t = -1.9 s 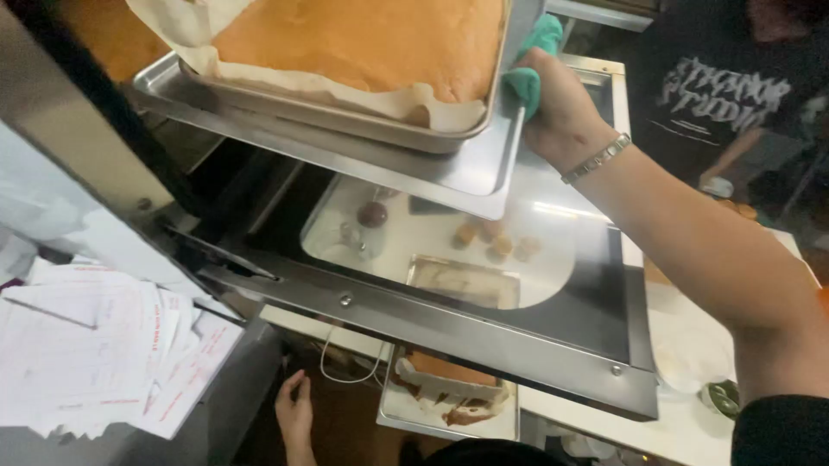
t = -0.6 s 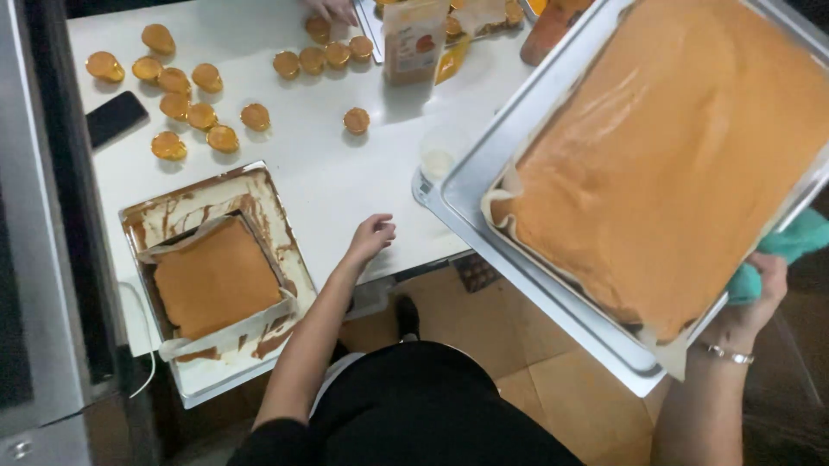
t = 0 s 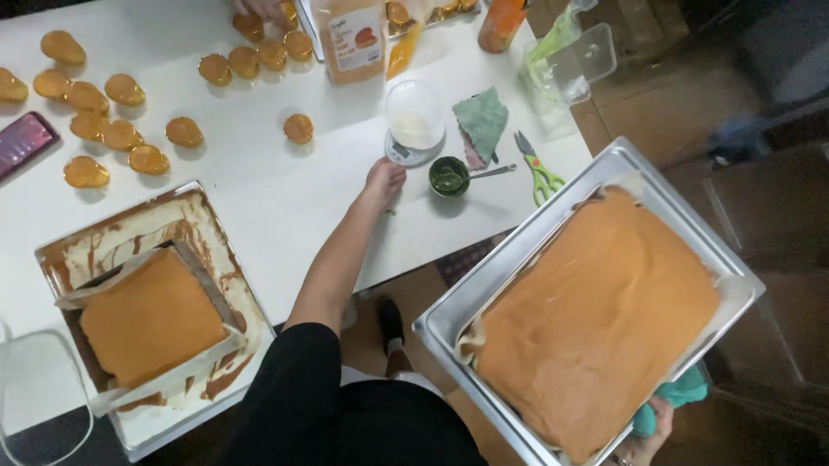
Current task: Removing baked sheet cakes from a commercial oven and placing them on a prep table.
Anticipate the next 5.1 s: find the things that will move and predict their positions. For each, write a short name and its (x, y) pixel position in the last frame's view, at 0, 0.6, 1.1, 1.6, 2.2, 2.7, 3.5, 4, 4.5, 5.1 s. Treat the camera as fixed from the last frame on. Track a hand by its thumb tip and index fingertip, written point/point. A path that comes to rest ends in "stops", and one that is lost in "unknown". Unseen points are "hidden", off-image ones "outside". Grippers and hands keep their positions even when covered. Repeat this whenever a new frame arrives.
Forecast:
steel tray with darker sheet cake: (593, 317) (386, 307) (344, 271) (339, 284) stops
teal cloth: (674, 397) (471, 306) (417, 249) (460, 244) (441, 230) (450, 194) (468, 176) (475, 201) outside outside
clear plastic cup: (414, 114) (407, 98) (407, 98) (407, 98) (407, 98) (407, 98) (374, 103) (361, 76) (360, 159) (360, 159)
metal cup of green paste with spoon: (448, 176) (448, 176) (448, 176) (448, 176) (448, 176) (464, 139) (473, 123) (488, 112) (488, 112) hidden
left hand: (399, 163)/(401, 155) (153, 249)/(174, 231) (217, 336)/(219, 309) (357, 304)/(336, 260) (340, 302)/(313, 266) (375, 246)/(374, 233) (403, 133)/(406, 145) (370, 119)/(358, 110) (313, 356)/(316, 336) outside
right hand: (656, 399)/(649, 368) (461, 315)/(464, 279) (412, 253)/(413, 258) (466, 243)/(468, 235) (442, 227)/(445, 205) (451, 186)/(457, 160) (471, 166)/(474, 146) (479, 197)/(480, 188) outside outside

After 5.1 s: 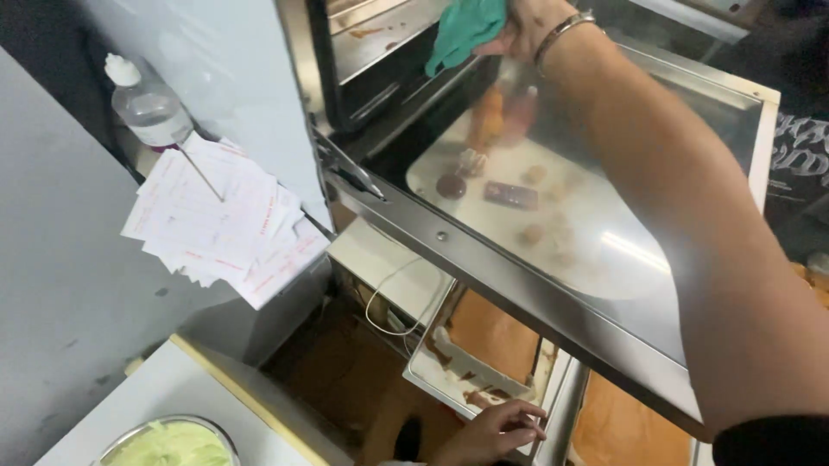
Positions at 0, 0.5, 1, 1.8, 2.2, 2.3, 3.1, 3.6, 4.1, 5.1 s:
steel tray with golden sheet cake: (376, 32) (389, 38) (410, 45) (416, 36) outside (458, 7) (741, 232) outside outside outside
teal cloth: (466, 31) (414, 47) (442, 45) (468, 20) (597, 21) (629, 32) outside outside outside outside
left hand: (532, 436)/(542, 418) (482, 410)/(495, 391) (474, 399)/(490, 378) (474, 390)/(490, 370) (491, 400)/(509, 377) (496, 408)/(516, 385) outside outside outside outside
right hand: outside/(468, 2) (424, 13)/(417, 40) (457, 18)/(448, 31) outside/(450, 9) (599, 11)/(593, 21) (629, 18)/(625, 23) outside outside outside outside

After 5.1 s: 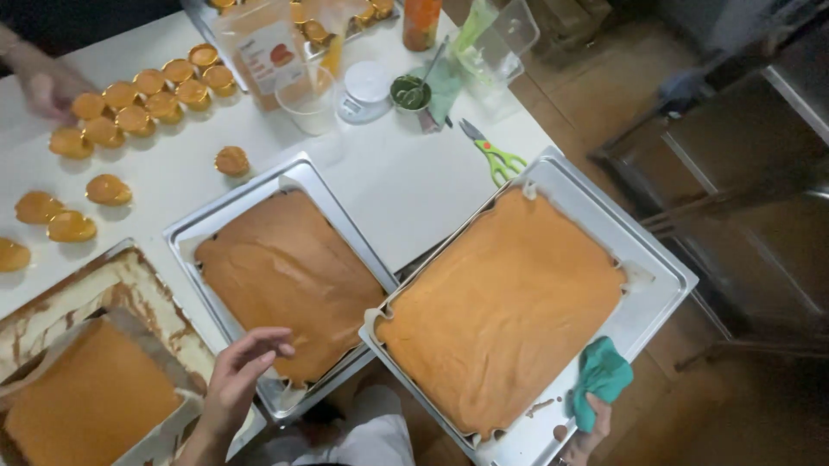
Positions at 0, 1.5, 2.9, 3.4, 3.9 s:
steel tray with golden sheet cake: (512, 311) (470, 251) outside stops
teal cloth: (601, 378) (543, 298) hidden outside hidden
left hand: (271, 361)/(286, 338) (479, 129)/(479, 114) unknown
right hand: (595, 406)/(592, 388) (535, 308)/(531, 305) unknown

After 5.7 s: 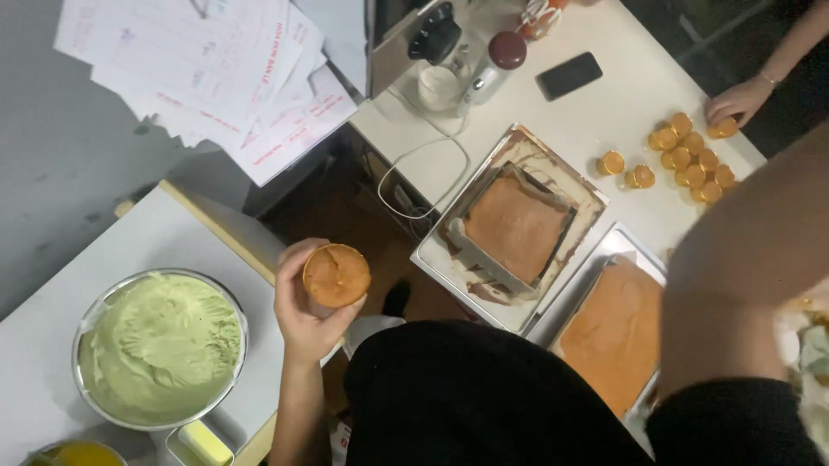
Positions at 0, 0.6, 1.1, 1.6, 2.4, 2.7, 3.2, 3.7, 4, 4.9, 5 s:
cupcake in gold foil cup: (335, 276) (406, 296) (483, 295) outside outside outside outside outside outside outside outside
left hand: (363, 293)/(316, 250) (418, 322)/(401, 269) (501, 323)/(498, 275) outside (622, 410)/(635, 374) (632, 415)/(648, 380) (656, 392)/(673, 365) (650, 395)/(662, 377) (644, 390)/(654, 359) (691, 442)/(705, 417) (695, 454)/(710, 429)
right hand: (778, 102)/(778, 74) (430, 151)/(412, 165) (498, 301)/(479, 287) outside/(593, 451) outside outside outside outside outside outside outside

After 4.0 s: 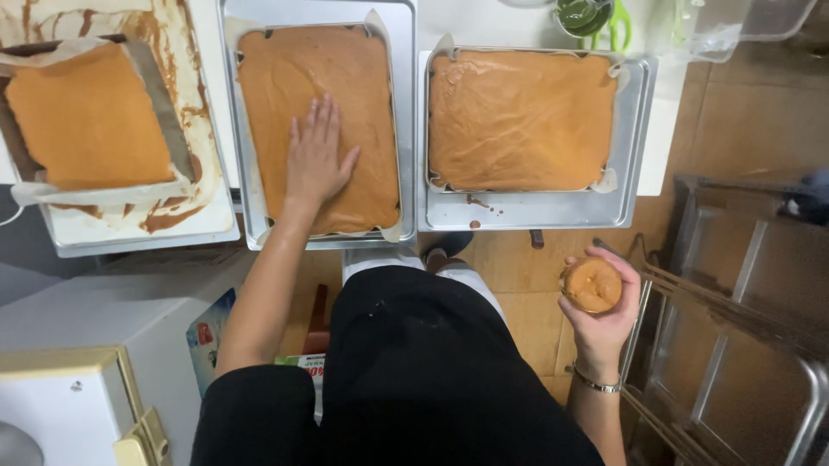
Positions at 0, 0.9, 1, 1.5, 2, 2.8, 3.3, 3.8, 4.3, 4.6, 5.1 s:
cupcake in gold foil cup: (592, 285) (599, 289) (600, 289) (610, 297) (617, 300) (613, 299) (639, 299) (670, 314) (683, 325) (663, 326) (607, 292)
left hand: (356, 150)/(334, 104) (477, 134)/(476, 85) (495, 140)/(498, 90) (556, 141)/(568, 94) (544, 133)/(552, 84) (503, 115)/(492, 64) (531, 132)/(525, 89) (649, 341)/(684, 270) (661, 351)/(694, 286) (632, 303)/(640, 277) (591, 309)/(604, 265)
right hand: (559, 298)/(604, 260) (570, 296)/(618, 268) (571, 297)/(619, 269) (580, 302)/(627, 279) (583, 302)/(639, 283) (583, 301)/(641, 288) (604, 297)/(668, 282) (612, 324)/(698, 293) (627, 326)/(714, 306) (622, 330)/(710, 303) (587, 310)/(635, 272)

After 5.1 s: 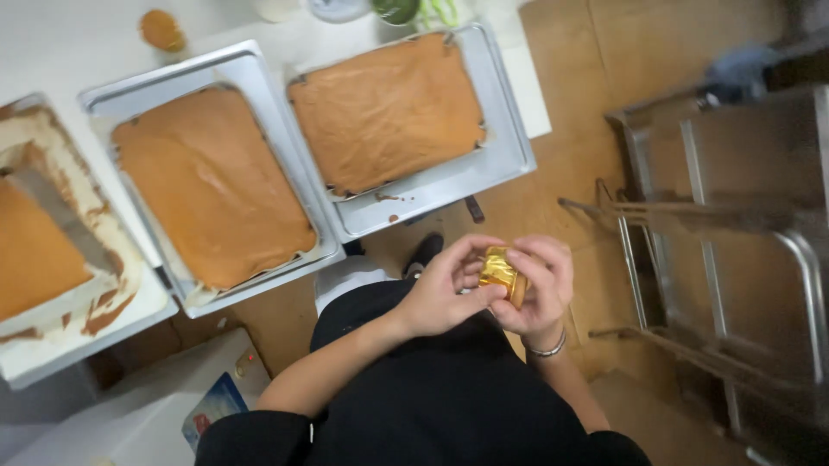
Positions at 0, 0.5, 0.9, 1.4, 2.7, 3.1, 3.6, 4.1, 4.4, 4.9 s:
cupcake in gold foil cup: (504, 273) (438, 270) (433, 272) (436, 273) (336, 271) (310, 325) (441, 384) (513, 438) (540, 451) (527, 440)
left hand: (499, 293)/(502, 248) (439, 288)/(437, 240) (436, 299)/(432, 243) (440, 301)/(434, 244) (291, 261)/(323, 246) (279, 334)/(292, 311) (421, 401)/(422, 375) (496, 450)/(503, 431) (523, 460)/(531, 440) (512, 450)/(517, 429)
right hand: (484, 296)/(515, 248) (434, 294)/(458, 245) (436, 310)/(453, 250) (450, 309)/(463, 253) (372, 283)/(355, 252) (460, 240)/(460, 235) (571, 266)/(564, 259) (635, 241)/(626, 247) (593, 182)/(596, 188) (617, 187)/(624, 188)

